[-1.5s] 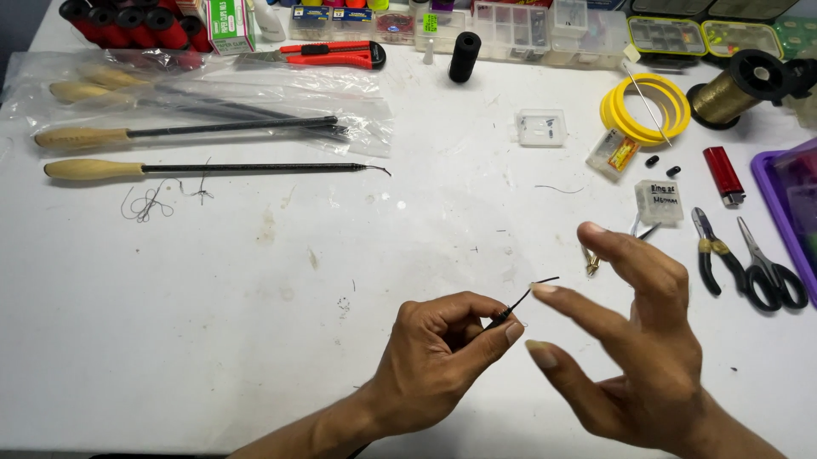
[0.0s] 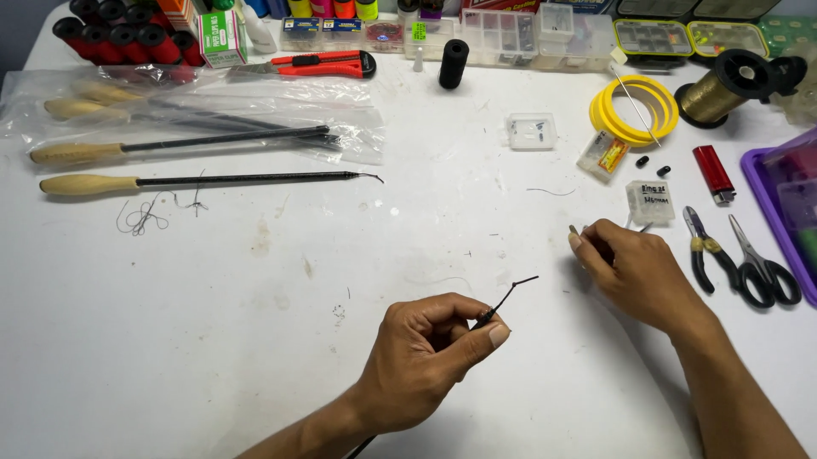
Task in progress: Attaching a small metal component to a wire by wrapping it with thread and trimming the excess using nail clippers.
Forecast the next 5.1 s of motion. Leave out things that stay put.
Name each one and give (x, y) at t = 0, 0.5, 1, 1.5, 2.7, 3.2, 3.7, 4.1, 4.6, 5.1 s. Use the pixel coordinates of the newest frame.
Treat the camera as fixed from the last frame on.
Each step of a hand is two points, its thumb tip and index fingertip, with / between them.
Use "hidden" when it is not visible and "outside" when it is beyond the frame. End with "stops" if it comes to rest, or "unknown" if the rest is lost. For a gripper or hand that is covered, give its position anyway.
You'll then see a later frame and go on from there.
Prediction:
gold nail clippers: (574, 235) (569, 326) (542, 330) (542, 328) (542, 326) (539, 322) (536, 328) (534, 329) (532, 333) (530, 336)
fine wrapping thread: (449, 279) (468, 287) (449, 280) (449, 288) (440, 292) hidden hidden hidden hidden hidden
left hand: (502, 331)/(499, 337) (499, 328)/(501, 337) (497, 328)/(503, 329) (498, 328)/(503, 325) (496, 327)/(504, 325) (495, 328)/(503, 324) (494, 327)/(504, 322) (491, 327)/(504, 321) stops
right hand: (575, 242)/(589, 256) (569, 361)/(605, 306) (541, 368)/(579, 322) (540, 368)/(579, 324) (538, 364)/(579, 322) (546, 360)/(581, 318) (537, 367)/(571, 327) (537, 367)/(569, 327) (535, 370)/(567, 338) (534, 371)/(563, 343)

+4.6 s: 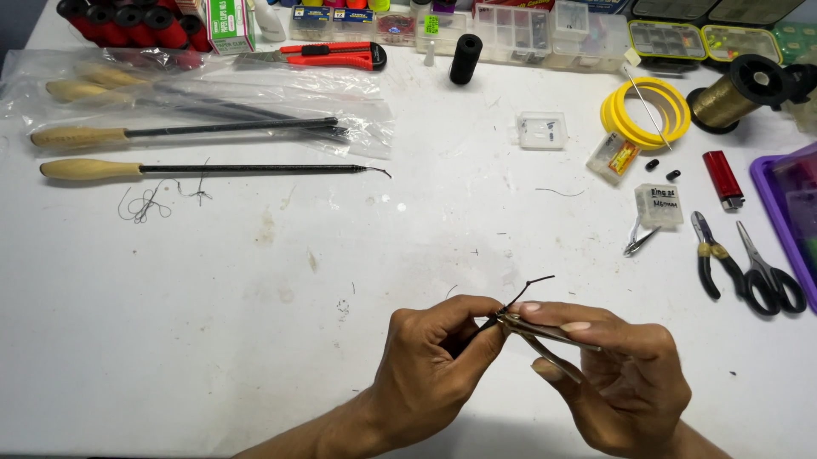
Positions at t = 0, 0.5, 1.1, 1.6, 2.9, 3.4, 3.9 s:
gold nail clippers: (544, 333) (541, 335) (612, 259) (566, 255) (568, 271) stops
fine wrapping thread: hidden hidden hidden (433, 291) (527, 324) stops
left hand: (499, 326)/(512, 320) (497, 324)/(510, 319) (504, 324)/(502, 334) (508, 329)/(508, 340) (500, 335)/(481, 335) (494, 326)/(501, 338) (500, 341)/(490, 342)
right hand: (547, 370)/(582, 339) (546, 371)/(579, 344) (602, 283)/(650, 254) (545, 267)/(560, 253) (567, 337)/(559, 344) (573, 337)/(564, 341) (572, 334)/(563, 338)

